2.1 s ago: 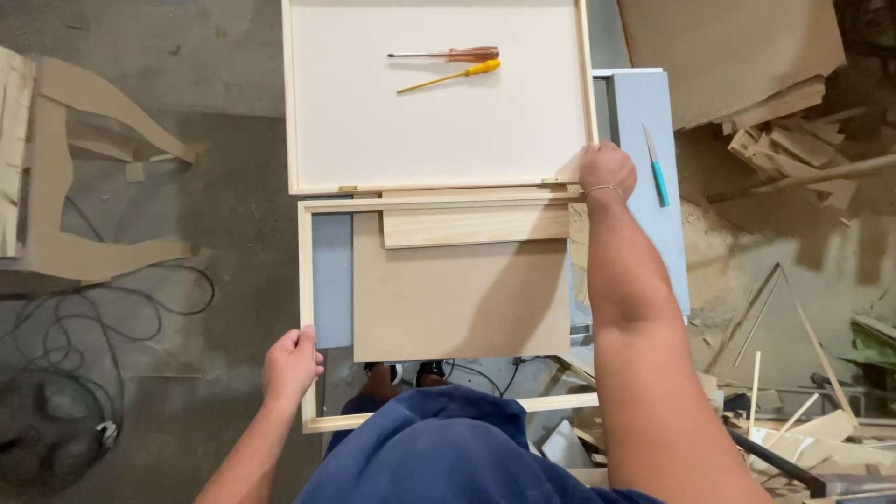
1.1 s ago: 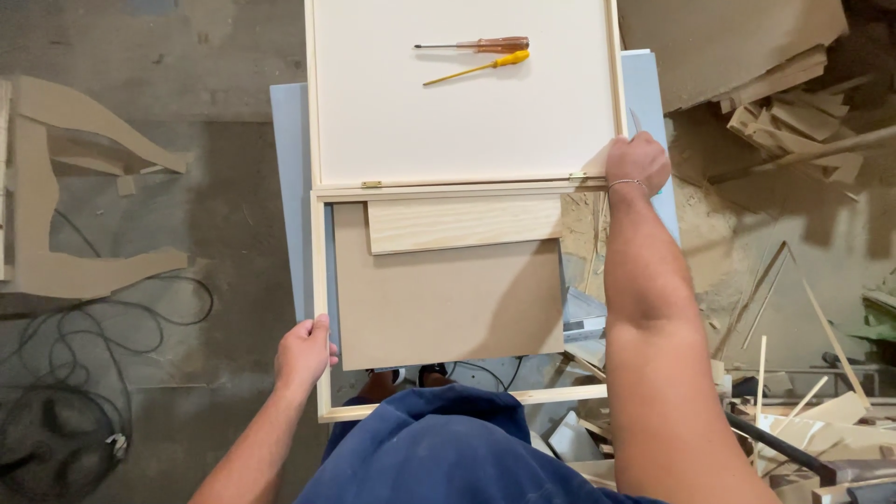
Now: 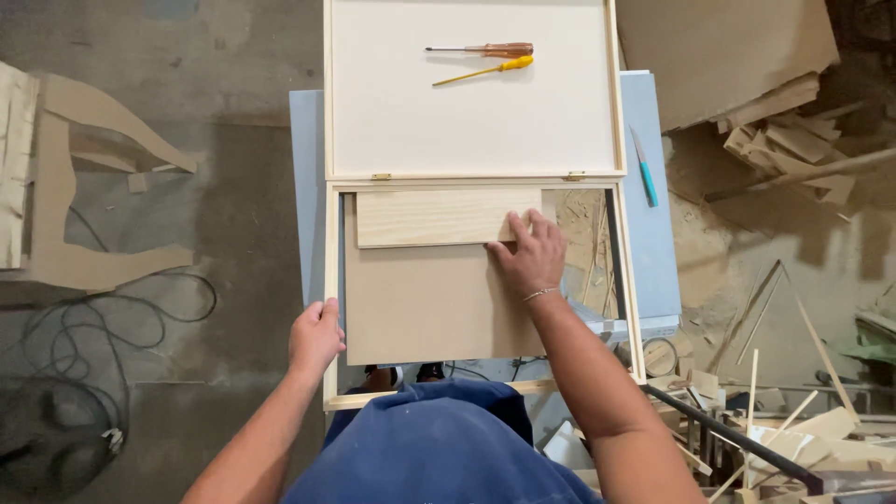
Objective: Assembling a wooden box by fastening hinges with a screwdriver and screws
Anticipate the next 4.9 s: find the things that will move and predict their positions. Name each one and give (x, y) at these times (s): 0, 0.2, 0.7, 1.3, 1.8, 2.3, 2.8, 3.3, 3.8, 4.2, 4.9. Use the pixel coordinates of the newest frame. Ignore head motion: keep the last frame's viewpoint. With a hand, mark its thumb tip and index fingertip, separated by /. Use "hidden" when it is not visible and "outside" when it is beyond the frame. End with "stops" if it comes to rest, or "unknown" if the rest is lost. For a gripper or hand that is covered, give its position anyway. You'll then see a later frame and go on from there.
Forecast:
open wooden lid frame: (479, 287) (483, 289) (486, 298) (482, 280) (478, 281) (473, 282) (474, 267) stops
left hand: (332, 304)/(342, 323) (330, 302)/(339, 322) (335, 314)/(345, 332) (346, 298)/(348, 313) (340, 295)/(339, 316) (338, 298)/(332, 309) (414, 261)/(401, 239) (457, 196)/(452, 174) (451, 184)/(446, 163) (449, 184)/(442, 161) (453, 191)/(441, 159)
right hand: (487, 244)/(512, 214) (485, 245)/(507, 215) (479, 247)/(500, 219) (525, 273)/(546, 252) (618, 285)/(628, 282) (611, 284)/(625, 271) (508, 285)/(520, 261) (458, 268)/(475, 236) (454, 257)/(474, 221) (458, 252)/(478, 220) (459, 251)/(478, 220)

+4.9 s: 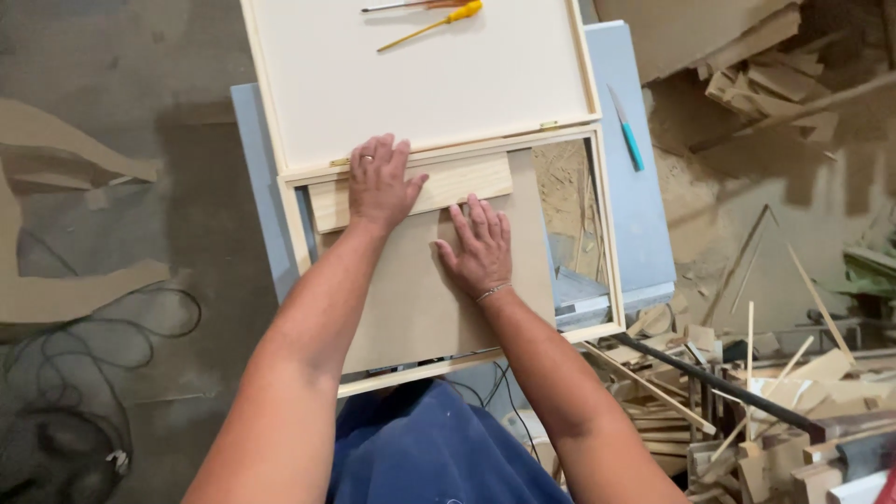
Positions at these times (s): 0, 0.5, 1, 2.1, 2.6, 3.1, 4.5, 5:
left hand: (423, 178)/(405, 144) (391, 213)/(370, 180) (310, 447)/(304, 451) outside outside outside outside outside
right hand: (437, 242)/(453, 207) (438, 244)/(453, 208) (439, 245)/(456, 205) (350, 308)/(402, 296) (399, 298)/(440, 293) unknown

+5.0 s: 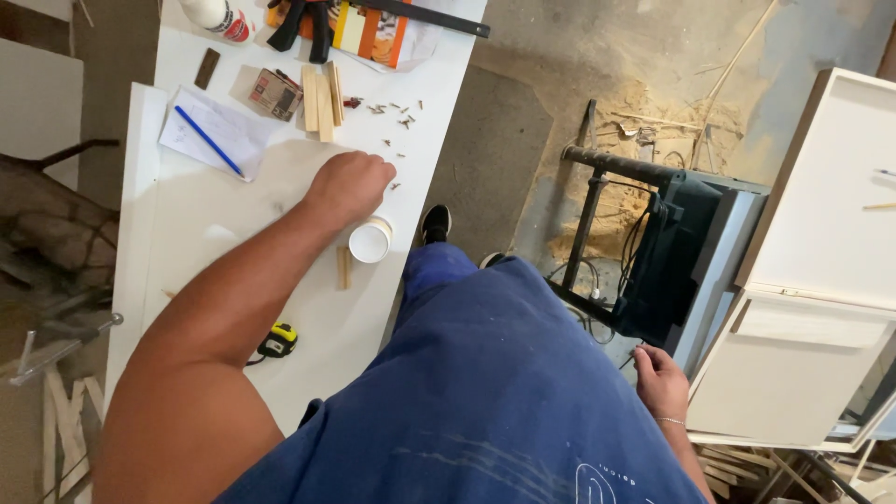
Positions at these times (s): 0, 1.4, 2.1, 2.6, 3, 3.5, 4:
small screws: (389, 174) (549, 278) (578, 263) (567, 265) (578, 263) (605, 262) (752, 277)
left hand: (363, 184)/(372, 188) (529, 275)/(530, 269) (378, 180)/(380, 173) (378, 187)/(378, 183) (375, 187)/(371, 181) (594, 274)/(596, 272) (661, 284)/(665, 279)
right hand: (638, 351)/(637, 351) (628, 295)/(587, 280) (581, 243)/(565, 264) (566, 248)/(554, 258) (576, 249)/(562, 257) (611, 241)/(576, 258) (745, 268)/(736, 282)

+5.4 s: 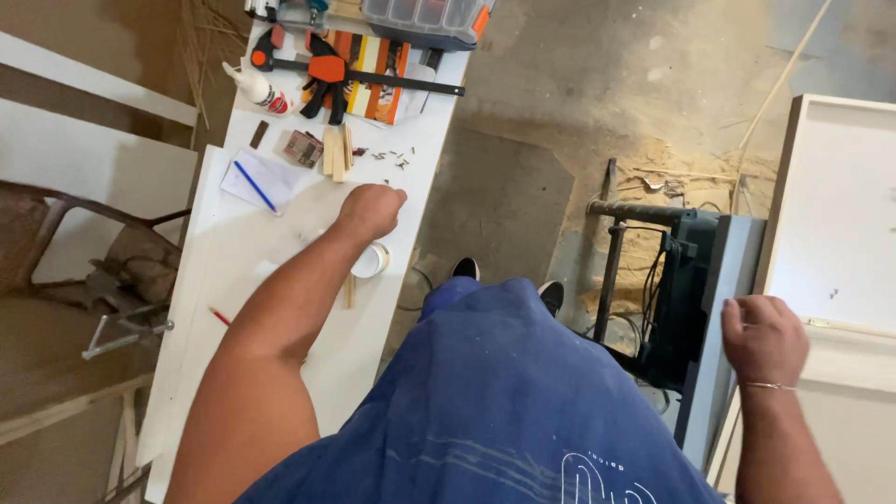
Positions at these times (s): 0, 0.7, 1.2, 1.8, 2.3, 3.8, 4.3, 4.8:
small screws: (400, 197) (377, 204) (386, 208) (381, 207) (386, 210) (603, 269) outside outside
left hand: (382, 211)/(391, 210) (374, 208)/(370, 207) (379, 213)/(385, 213) (377, 208)/(379, 209) (380, 215)/(380, 216) (607, 274)/(602, 274) outside outside
right hand: (734, 304)/(736, 309) (616, 336)/(622, 338) (610, 336)/(615, 338) (613, 360)/(617, 362) (608, 363)/(611, 364) (719, 458)/(711, 460) (755, 471)/(741, 469) (748, 475)/(731, 468)

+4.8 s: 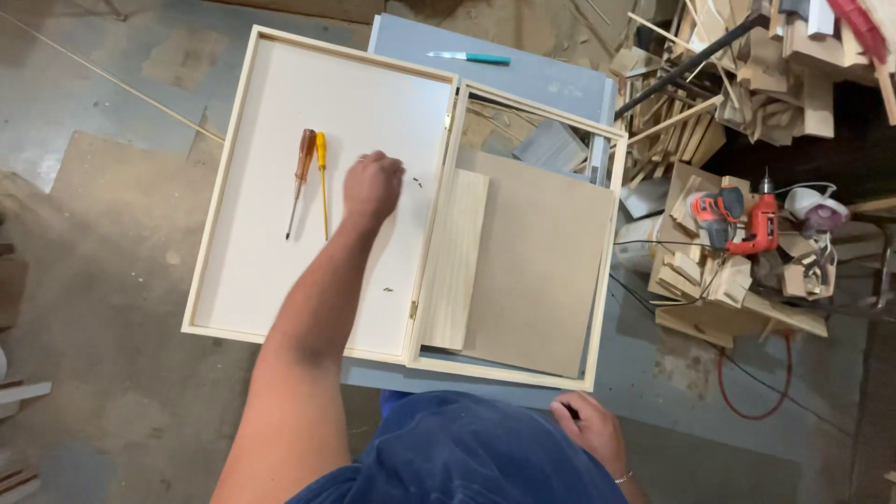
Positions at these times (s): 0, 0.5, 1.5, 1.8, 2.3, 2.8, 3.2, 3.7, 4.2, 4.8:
brown-handled screwdriver: (300, 181) (304, 168) (550, 294) (519, 267) (502, 259) stops
yellow screwdriver: (323, 182) (323, 182) (323, 182) (323, 182) (323, 182) (267, 191) (301, 229) (503, 394) (541, 401) (567, 390)
single small screw: hidden hidden hidden hidden hidden (353, 357) (335, 346) (390, 343) (453, 370) (482, 369)
left hand: (396, 168)/(394, 172) (302, 174)/(297, 176) (423, 318)/(411, 302) (379, 299)/(375, 287) (387, 298)/(385, 293) (351, 375)/(352, 357) (337, 352)/(336, 345) (389, 344)/(388, 343) (440, 368)/(443, 365) (473, 376)/(475, 367)
right hand: (556, 406)/(552, 408) (546, 392)/(543, 399) (553, 329)/(553, 324) (523, 312)/(532, 276) (379, 266)/(373, 246) (295, 225)/(293, 225) (328, 258)/(326, 249) (495, 401)/(461, 397) (578, 432)/(553, 411) (601, 419)/(583, 409)

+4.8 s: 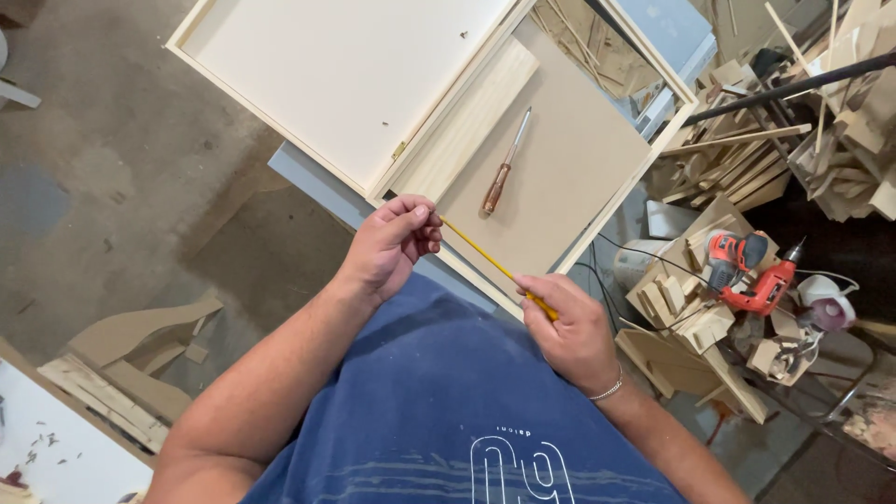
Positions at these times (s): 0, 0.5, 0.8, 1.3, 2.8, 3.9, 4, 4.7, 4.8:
shallow wooden box with white panel: (353, 39) (353, 39) (353, 39) (353, 39) (353, 39) (357, 23) (363, 22) outside outside
open wooden lid frame: (536, 137) (536, 137) (536, 137) (536, 137) (536, 137) (536, 139) (537, 142) (543, 154) (544, 153)
yellow screwdriver: (507, 273) (507, 272) (506, 266) (493, 263) (513, 250) (634, 185) (624, 188) (609, 212) (609, 209)
single small screw: (435, 211) (438, 213) (434, 214) (419, 205) (445, 180) (653, 116) (644, 122) (644, 138) (645, 140)
left hand: (423, 211)/(429, 207) (430, 210)/(435, 208) (427, 210)/(431, 208) (409, 207)/(423, 199) (398, 170)/(397, 167) (403, 168)/(404, 157) (408, 163)/(405, 155) outside outside
right hand: (525, 302)/(513, 280) (525, 299)/(514, 278) (524, 291)/(513, 271) (501, 291)/(499, 269) (503, 265)/(505, 241) (619, 199)/(630, 187) (613, 202)/(625, 189) (613, 214)/(619, 206) (613, 215)/(618, 208)

